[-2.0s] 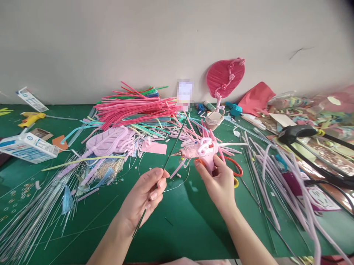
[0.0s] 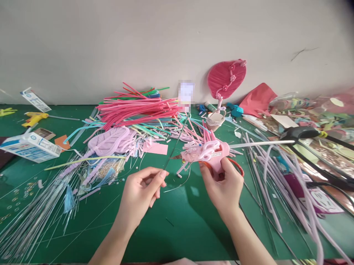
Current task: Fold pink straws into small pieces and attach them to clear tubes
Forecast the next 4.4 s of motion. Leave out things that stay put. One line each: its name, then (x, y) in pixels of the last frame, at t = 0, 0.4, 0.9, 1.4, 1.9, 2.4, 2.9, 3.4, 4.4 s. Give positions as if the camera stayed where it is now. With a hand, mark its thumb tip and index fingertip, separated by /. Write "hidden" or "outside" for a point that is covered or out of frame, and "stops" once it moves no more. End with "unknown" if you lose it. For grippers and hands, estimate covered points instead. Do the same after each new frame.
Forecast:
dark green stem wire: (165, 168) (165, 168) (169, 167) (157, 164) (158, 164) (161, 167) (169, 159) (170, 156) (174, 162)
pink hot glue gun: (209, 154) (208, 152) (207, 152) (240, 154) (209, 158) (229, 149) (235, 152) (240, 153) (240, 153)
left hand: (167, 173)/(167, 177) (165, 171)/(166, 181) (167, 172)/(170, 184) (146, 170)/(154, 168) (147, 169)/(155, 165) (158, 170)/(159, 174) (168, 163)/(167, 174) (168, 160)/(171, 166) (176, 165)/(178, 171)
right hand: (203, 164)/(219, 178) (201, 164)/(215, 176) (200, 162)/(214, 174) (221, 161)/(237, 179) (205, 165)/(216, 179) (218, 159)/(236, 174) (217, 148)/(216, 151) (176, 151)/(173, 148) (173, 156)/(174, 160)

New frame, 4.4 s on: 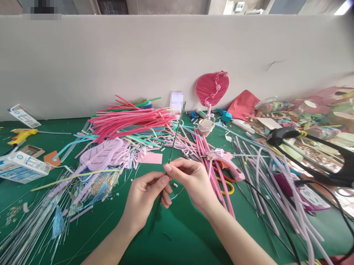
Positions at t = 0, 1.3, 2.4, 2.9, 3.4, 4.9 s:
dark green stem wire: (167, 173) (168, 172) (172, 171) (169, 168) (169, 167) (175, 173)
left hand: (169, 176)/(172, 182) (169, 180)/(171, 189) (171, 181)/(174, 188) (167, 181)/(171, 183) (169, 180)/(171, 184) (174, 184)/(176, 191)
right hand: (165, 168)/(167, 172) (169, 170)/(170, 169) (177, 163)/(174, 166) (170, 171)/(172, 161) (172, 172)/(171, 159) (177, 166)/(177, 169)

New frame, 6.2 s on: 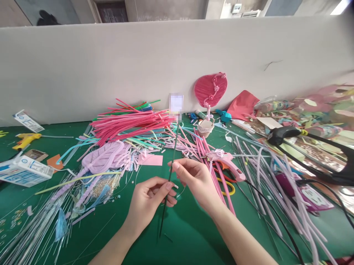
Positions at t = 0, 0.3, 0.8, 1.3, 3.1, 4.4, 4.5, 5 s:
dark green stem wire: (170, 175) (167, 176) (162, 189) (154, 211) stops
thin curved white wire: (184, 189) (184, 189) (184, 189) (184, 189) (184, 189) (184, 189) (184, 189) (171, 185)
thin curved white wire: hidden hidden hidden hidden hidden (140, 187) (140, 186) (147, 184)
left hand: (172, 182)/(174, 187) (170, 178)/(173, 183) (143, 193)/(146, 187) (143, 188)/(146, 172) (62, 163)/(68, 179) (141, 164)/(137, 169) (142, 167)/(138, 166) (142, 171)/(144, 165)
right hand: (173, 162)/(170, 169) (169, 164)/(164, 164) (160, 177)/(165, 167) (171, 189)/(178, 198) (175, 186)/(178, 194) (162, 199)/(171, 208) (162, 200)/(167, 202) (170, 213)/(169, 191)

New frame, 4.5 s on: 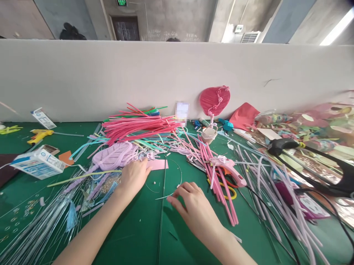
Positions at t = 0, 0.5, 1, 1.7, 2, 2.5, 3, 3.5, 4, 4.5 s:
thin curved white wire: (181, 175) (182, 182) (187, 175) (184, 175) (184, 175) (183, 191) (181, 192) (180, 194) (178, 196) (186, 185)
thin curved white wire: (147, 185) (153, 184) (143, 192) (146, 191) (143, 189) (146, 189) (140, 200) (134, 202) (137, 203) (137, 196)
left hand: (149, 167)/(146, 167) (149, 171)/(151, 166) (146, 170)/(149, 165) (146, 173)/(148, 169) (148, 172)/(150, 171) (150, 166)/(148, 170) (156, 167)/(155, 168) (153, 165)/(151, 171) (154, 166)/(152, 171) (151, 157)/(150, 160)
right hand: (169, 199)/(173, 201) (175, 212)/(174, 192) (172, 202)/(176, 199) (168, 192)/(166, 201) (166, 190)/(166, 199) (163, 160)/(166, 157) (162, 163)/(160, 166) (161, 169)/(170, 164) (164, 167)/(167, 165) (167, 155)/(166, 157)

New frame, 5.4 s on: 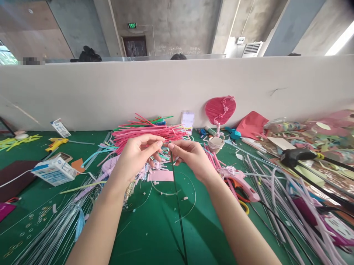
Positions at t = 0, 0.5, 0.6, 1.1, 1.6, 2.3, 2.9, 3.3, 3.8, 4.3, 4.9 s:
dark green stem wire: (178, 202) (180, 207) (180, 209) (184, 203) (184, 204) (178, 207) (173, 208) (172, 208) (171, 208) (169, 217) (172, 221)
thin curved white wire: (154, 187) (152, 197) (152, 198) (154, 186) (168, 189) (158, 196) (156, 193) (156, 193) (156, 193) (157, 197) (159, 210)
left hand: (165, 142)/(164, 144) (169, 145)/(165, 148) (170, 145)/(166, 148) (168, 184)/(161, 161) (161, 175)/(163, 181) (151, 172)/(154, 175) (150, 170)/(152, 173) (149, 170)/(151, 173) (150, 171)/(152, 175) (156, 179)/(155, 184) (161, 193)/(158, 202)
right hand: (168, 145)/(165, 148) (170, 145)/(170, 149) (169, 145)/(169, 149) (178, 143)/(178, 146) (177, 143)/(178, 147) (175, 146)/(176, 149) (173, 148)/(174, 150) (172, 149)/(172, 151) (171, 150)/(172, 152) (169, 160)/(172, 163) (223, 193)/(223, 193)

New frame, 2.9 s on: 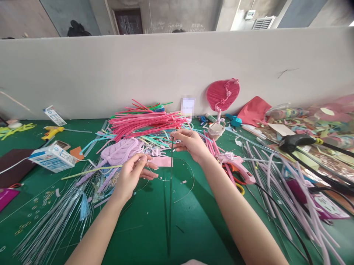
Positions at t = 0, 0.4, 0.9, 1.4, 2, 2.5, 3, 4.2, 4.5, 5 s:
dark green stem wire: (171, 190) (170, 190) (169, 191) (168, 198) (171, 202) (171, 202) (171, 202) (162, 200) stops
thin curved white wire: (155, 177) (154, 177) (155, 177) (156, 181) (158, 193) (162, 187) (162, 187) (148, 193) (148, 190) (147, 187)
bunch of pink pipe cleaners: (222, 166) (222, 166) (222, 166) (222, 166) (222, 166) (238, 179) (237, 175) stops
left hand: (148, 156)/(150, 159) (147, 155)/(149, 159) (148, 156)/(150, 161) (154, 165)/(154, 170) (160, 177)/(157, 185) (161, 180)/(162, 181) (157, 176)/(170, 180) (165, 161)/(160, 164) (157, 162)/(152, 166) (155, 160)/(150, 163)
right hand: (171, 134)/(172, 136) (171, 134)/(171, 137) (170, 136)/(170, 138) (168, 147)/(170, 149) (220, 176)/(220, 177) (248, 169)/(255, 173) (248, 165)/(256, 170) (174, 162)/(177, 162) (168, 160)/(169, 160) (165, 158)/(167, 158)

